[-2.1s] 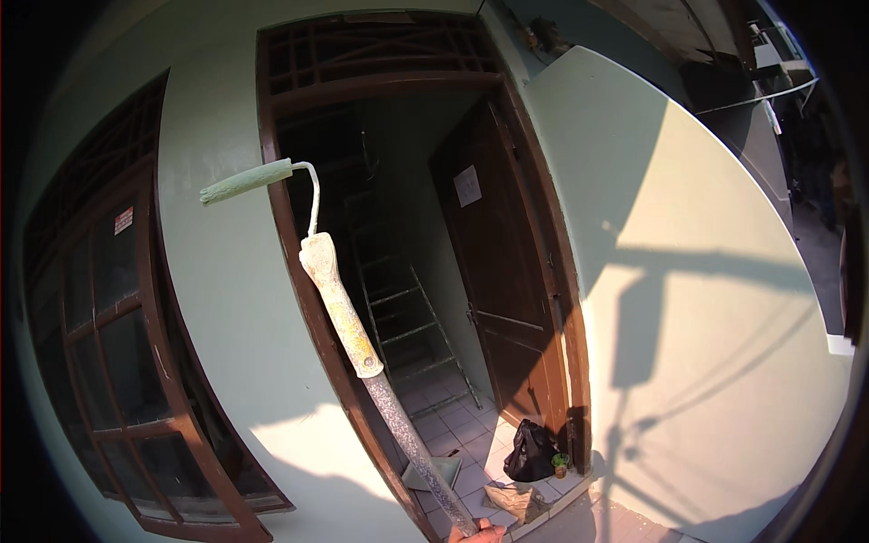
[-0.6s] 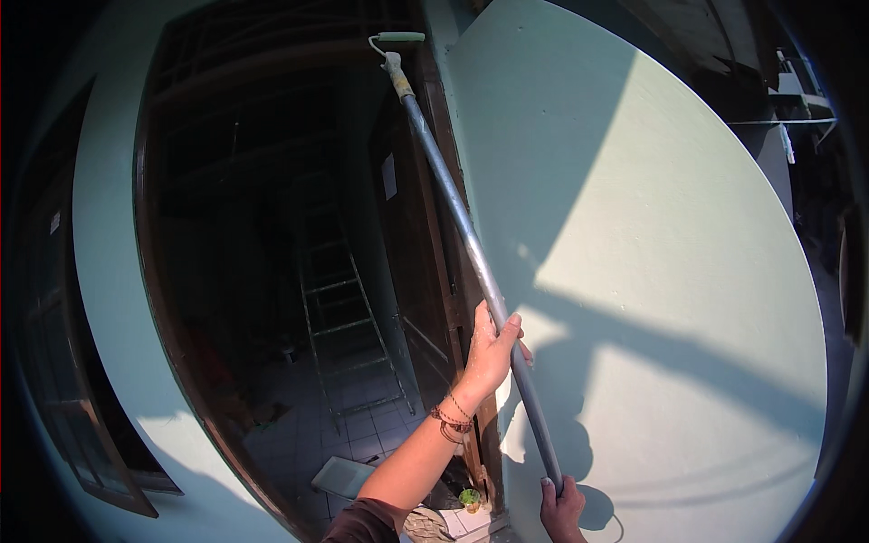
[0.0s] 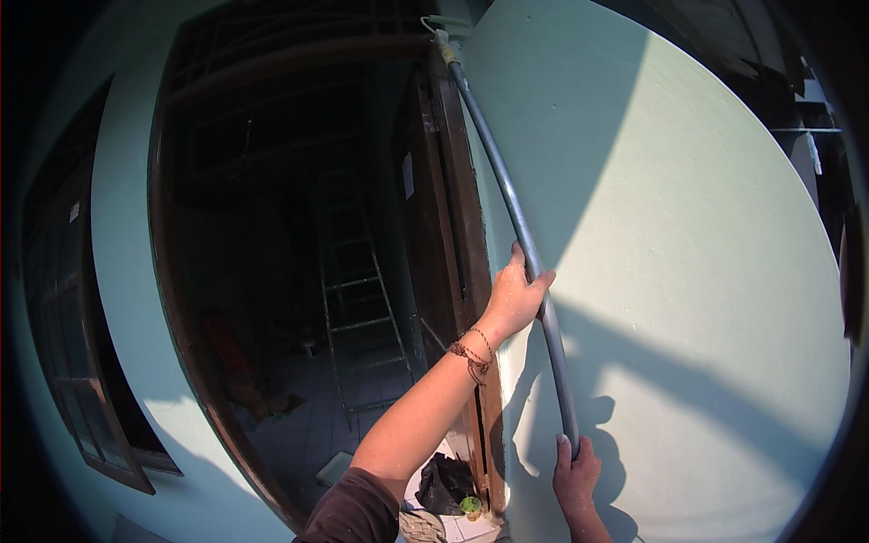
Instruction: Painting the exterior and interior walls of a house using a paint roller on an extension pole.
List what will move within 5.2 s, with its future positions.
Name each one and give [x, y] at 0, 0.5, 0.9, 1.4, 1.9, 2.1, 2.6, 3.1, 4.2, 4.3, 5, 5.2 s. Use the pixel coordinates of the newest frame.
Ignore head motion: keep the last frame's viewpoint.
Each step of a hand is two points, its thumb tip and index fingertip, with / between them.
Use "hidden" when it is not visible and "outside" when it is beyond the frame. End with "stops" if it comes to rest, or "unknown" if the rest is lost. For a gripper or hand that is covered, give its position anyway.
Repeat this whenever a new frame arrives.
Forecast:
paint roller on extension pole: [523, 233] [532, 232] [534, 238] [531, 219] [531, 235] [528, 224] [528, 241] [520, 203] [514, 147] [513, 144] [516, 89] [520, 101]
left hand: [549, 274]/[530, 249] [560, 276]/[529, 250] [564, 285]/[544, 263] [568, 276]/[534, 253] [562, 279]/[542, 262] [558, 264]/[539, 255] [558, 280]/[533, 260] [540, 229]/[510, 213] [538, 235]/[550, 195] [538, 233]/[553, 194] [540, 166]/[551, 131] [542, 178]/[555, 145]
right hand: [562, 441]/[572, 444] [578, 438]/[586, 443] [580, 447]/[590, 454] [595, 435]/[606, 431] [583, 441]/[593, 445] [580, 432]/[590, 435] [578, 446]/[589, 450] [567, 405]/[580, 416] [555, 305]/[570, 327] [556, 299]/[571, 322] [564, 212]/[580, 236] [567, 226]/[582, 250]

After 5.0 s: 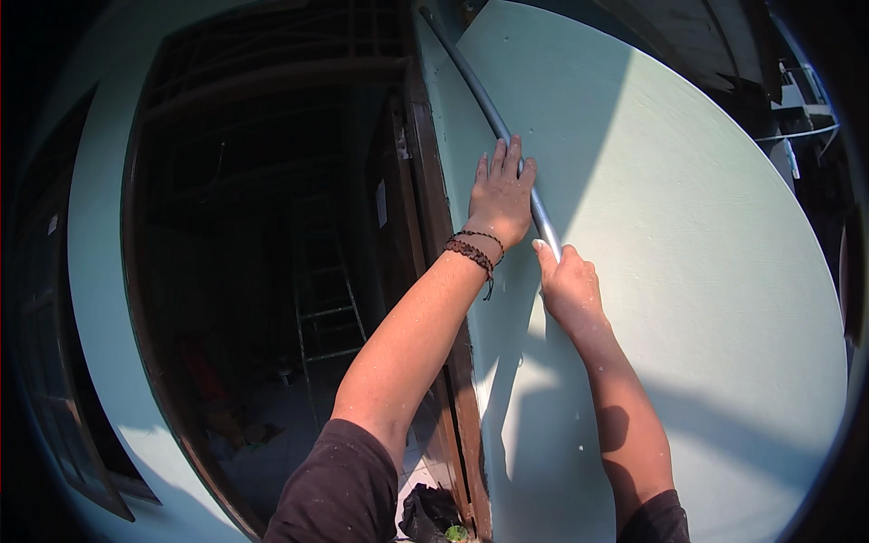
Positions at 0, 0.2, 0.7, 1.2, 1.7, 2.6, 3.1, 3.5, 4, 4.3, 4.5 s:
paint roller on extension pole: [492, 115] [496, 128] [480, 99] [481, 109] [488, 117] [488, 123] [486, 116] [488, 182] [479, 201] [485, 156] [485, 228]
left hand: [516, 197]/[528, 160] [518, 209]/[532, 175] [499, 167]/[511, 139] [505, 179]/[512, 154] [505, 193]/[516, 166] [509, 190]/[517, 165] [505, 184]/[515, 156] [507, 266]/[519, 241] [494, 286]/[509, 261] [497, 249]/[511, 221] [510, 316]/[520, 293]
right hand: [542, 245]/[558, 268] [545, 259]/[560, 283] [526, 213]/[540, 239] [525, 233]/[541, 259] [535, 247]/[549, 275] [535, 246]/[553, 263] [533, 236]/[549, 259] [523, 330]/[538, 346] [511, 353]/[527, 371] [519, 311]/[533, 334] [521, 387]/[538, 398]

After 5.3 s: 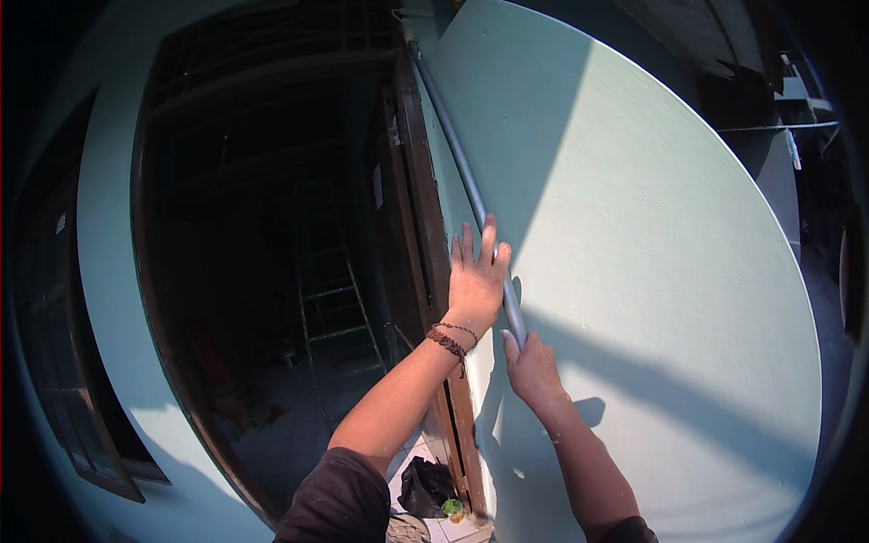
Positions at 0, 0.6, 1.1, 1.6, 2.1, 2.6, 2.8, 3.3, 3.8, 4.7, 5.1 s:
paint roller on extension pole: [468, 183] [475, 251] [473, 256] [480, 257] [389, 317] [287, 521] [265, 522] outside [316, 532] [329, 484] [353, 489]
left hand: [489, 279]/[500, 252] [502, 366]/[511, 346] [501, 387]/[512, 362] [511, 391]/[520, 365] [411, 416]/[415, 409] outside outside outside [313, 540]/[312, 538] [341, 468]/[339, 474] [362, 491]/[366, 496]
right hand: [506, 340]/[525, 353] [511, 429]/[528, 438] [512, 440]/[528, 448] [523, 439]/[536, 446] outside outside outside outside outside outside outside

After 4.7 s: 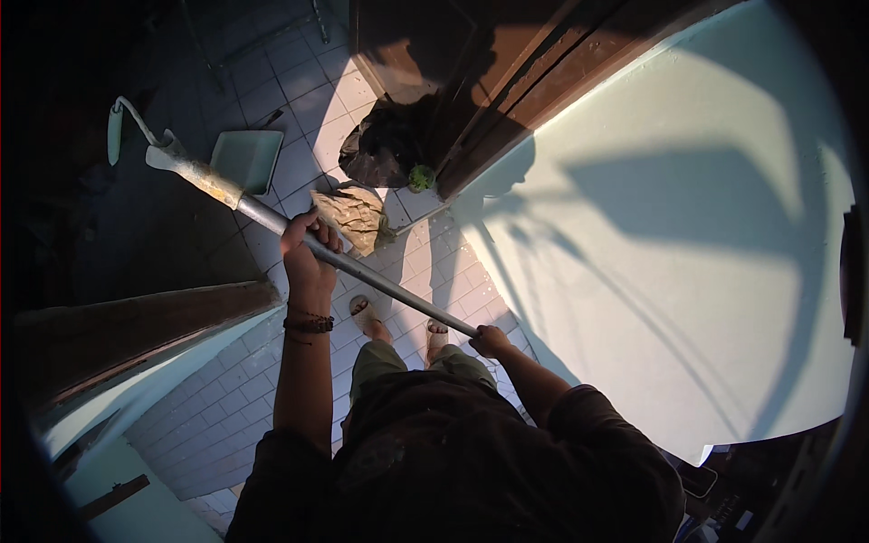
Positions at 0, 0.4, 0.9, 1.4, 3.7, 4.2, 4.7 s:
paint roller on extension pole: [272, 220] [306, 203] [332, 168] [290, 160] [95, 84] [79, 126] [73, 105]
left hand: [313, 211]/[314, 225] [330, 210]/[335, 212] [310, 214]/[322, 215] [271, 191]/[290, 183] unknown
right hand: [469, 342]/[478, 337] [466, 330]/[480, 330] [417, 229]/[434, 229] [363, 195]/[379, 189] [123, 90]/[125, 97] [113, 119]/[118, 120] [82, 125]/[86, 124]

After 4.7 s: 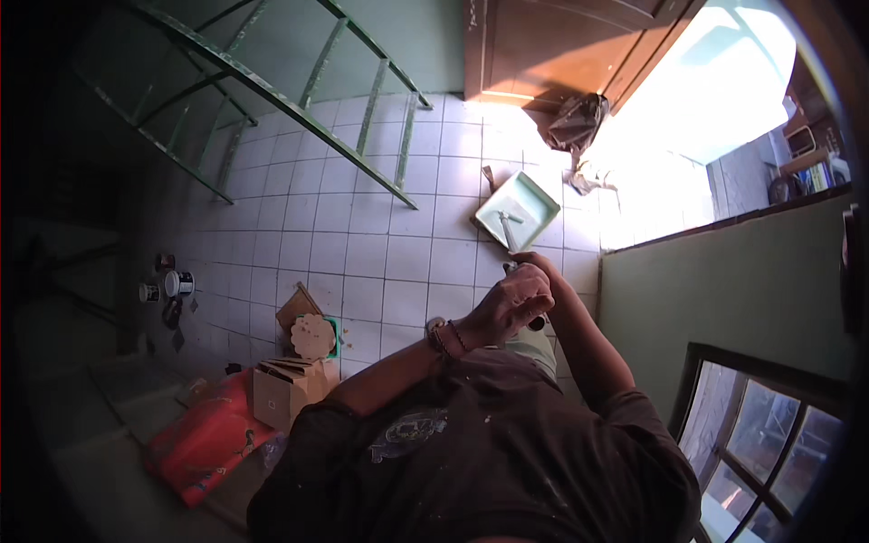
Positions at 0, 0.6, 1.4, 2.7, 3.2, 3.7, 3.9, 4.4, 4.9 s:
paint roller on extension pole: [512, 244] [519, 301] [518, 370] [571, 326] [582, 305] [586, 355] [583, 375] [594, 342] [594, 326]
left hand: [549, 299]/[543, 302] [363, 306]/[354, 312] [406, 296]/[397, 297] [492, 291]/[482, 291] [432, 324]/[422, 324] [485, 372]/[476, 370] [487, 372]/[478, 370] [453, 385]/[444, 386] [463, 358]/[454, 358]
right hand: [515, 265]/[512, 261] [521, 326]/[521, 319] [516, 399]/[517, 393] [573, 413]/[584, 399] [595, 367]/[600, 353] [596, 424]/[602, 408] [590, 451]/[597, 435] [600, 409]/[606, 392] [603, 393]/[610, 375]

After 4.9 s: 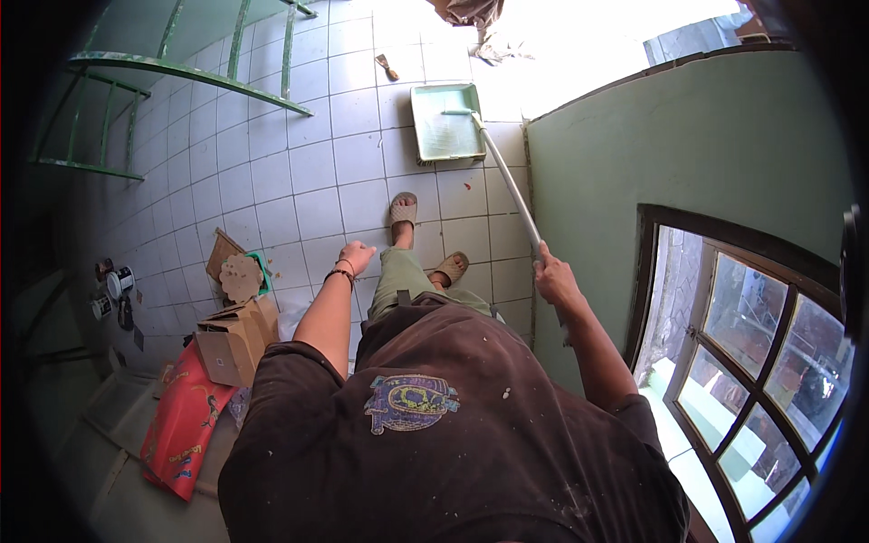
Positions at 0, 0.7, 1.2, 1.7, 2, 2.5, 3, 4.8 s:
paint roller on extension pole: [511, 183] [487, 207] [497, 221] [498, 232] [511, 251] [524, 279] hidden [484, 194]
left hand: [373, 249]/[366, 253] [377, 205]/[368, 208] [387, 184]/[378, 184] [433, 171]/[424, 170] [437, 176]/[431, 177] [446, 210]/[450, 201] [479, 212]/[481, 208] [480, 266]/[474, 265]
right hand: [538, 262]/[544, 239] [503, 308]/[513, 283] [479, 296]/[486, 275] [484, 292]/[488, 271] [497, 308]/[506, 290] [517, 318]/[513, 320] [539, 287]/[530, 282] [499, 302]/[501, 306]

